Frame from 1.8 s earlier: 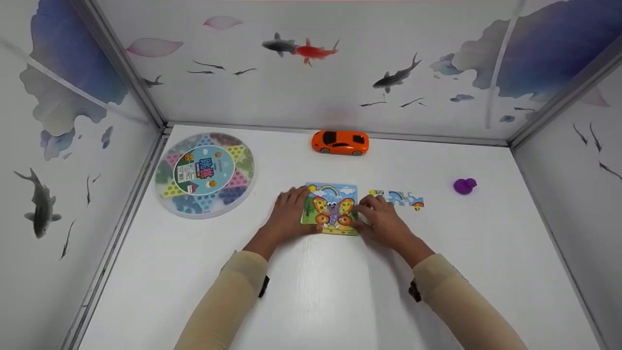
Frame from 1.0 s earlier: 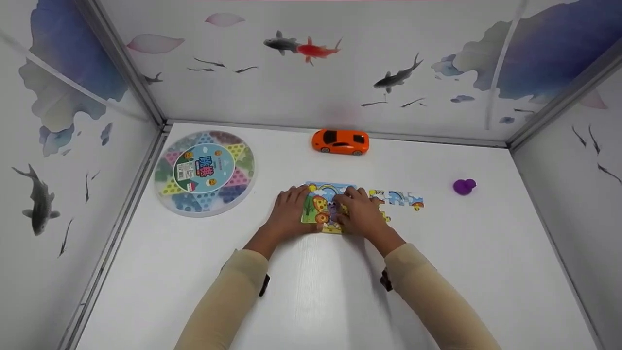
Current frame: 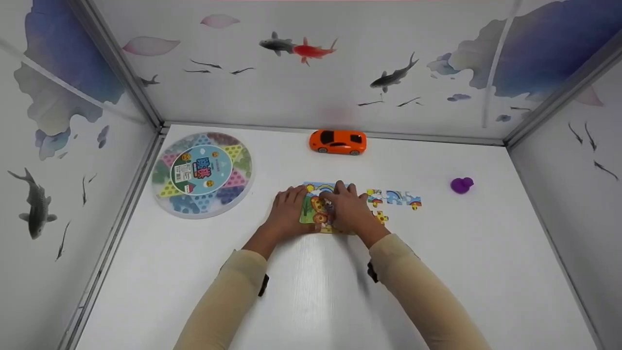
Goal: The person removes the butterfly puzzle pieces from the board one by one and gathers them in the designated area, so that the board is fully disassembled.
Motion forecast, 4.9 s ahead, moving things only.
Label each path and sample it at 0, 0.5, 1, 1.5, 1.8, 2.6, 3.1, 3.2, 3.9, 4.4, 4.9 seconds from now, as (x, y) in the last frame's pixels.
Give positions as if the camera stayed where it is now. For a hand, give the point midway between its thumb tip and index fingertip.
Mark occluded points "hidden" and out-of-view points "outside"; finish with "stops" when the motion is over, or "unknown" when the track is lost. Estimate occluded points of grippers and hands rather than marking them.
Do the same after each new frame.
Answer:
purple butterfly face puzzle piece: (328, 207) (327, 206) hidden hidden hidden (327, 203) (330, 205) (332, 206) (357, 208) (387, 211) (399, 214)
right hand: (328, 208) (327, 208) (327, 207) (326, 208) (326, 208) (325, 211) (331, 210) (334, 211) (360, 216) (390, 220) (399, 224)

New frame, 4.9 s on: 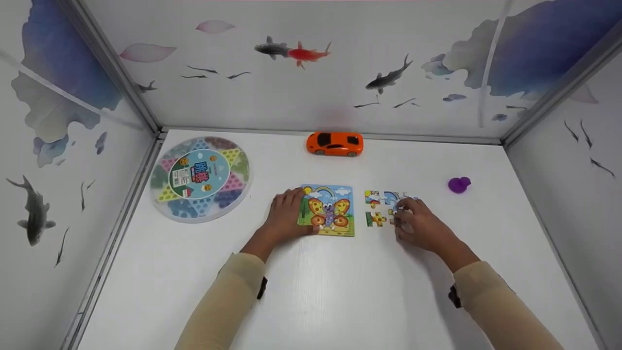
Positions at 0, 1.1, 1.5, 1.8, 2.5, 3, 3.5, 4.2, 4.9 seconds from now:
right hand: (397, 224) (394, 227) (372, 219) (354, 216) (341, 211) stops

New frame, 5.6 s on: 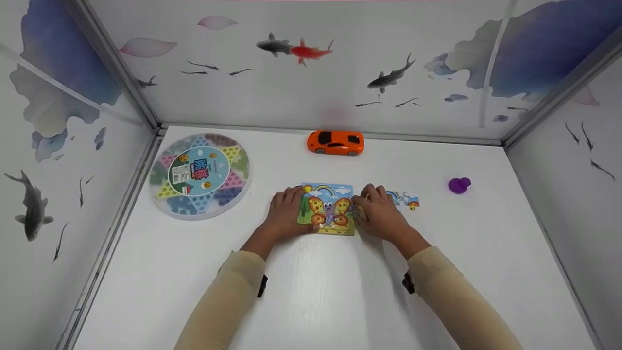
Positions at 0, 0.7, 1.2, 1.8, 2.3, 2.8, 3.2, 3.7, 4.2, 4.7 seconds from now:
yellow spotted wing puzzle piece: (359, 209) (382, 210) (408, 216) (415, 219) stops
right hand: (357, 211) (379, 213) (404, 217) (412, 224) (412, 224) (411, 223) (402, 216) (359, 217) (326, 222) (316, 220)

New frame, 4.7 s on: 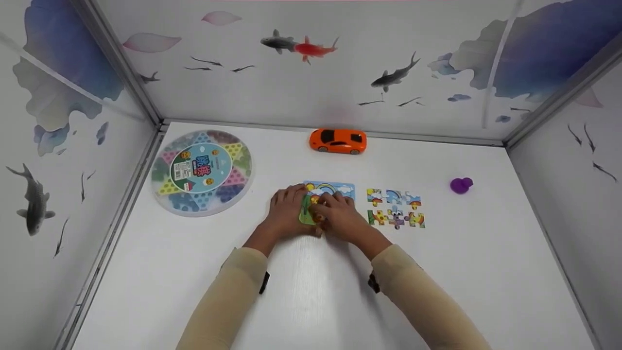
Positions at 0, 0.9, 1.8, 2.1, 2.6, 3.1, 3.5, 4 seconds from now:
green corner puzzle piece: (309, 221) (309, 219) (309, 219) (309, 219) (308, 218) (320, 219) (336, 220) (357, 228)
right hand: (318, 218) (312, 220) (312, 218) (311, 219) (309, 222) (327, 219) (342, 221) (360, 235)

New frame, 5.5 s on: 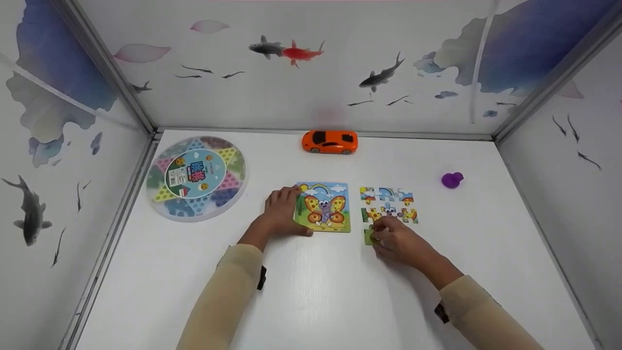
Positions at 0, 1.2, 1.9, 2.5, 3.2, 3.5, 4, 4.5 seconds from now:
right hand: (375, 243) (346, 227) (327, 221) (323, 219) stops

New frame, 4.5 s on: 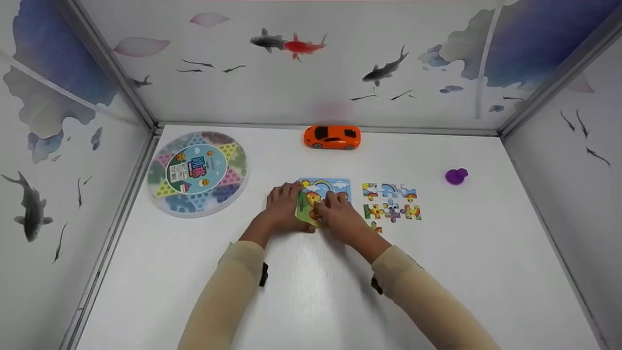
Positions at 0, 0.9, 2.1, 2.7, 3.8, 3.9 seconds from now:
butterfly tail puzzle piece: (322, 217) (334, 211) (386, 226) (392, 233) stops
right hand: (325, 214) (337, 213) (387, 230) (398, 237) stops

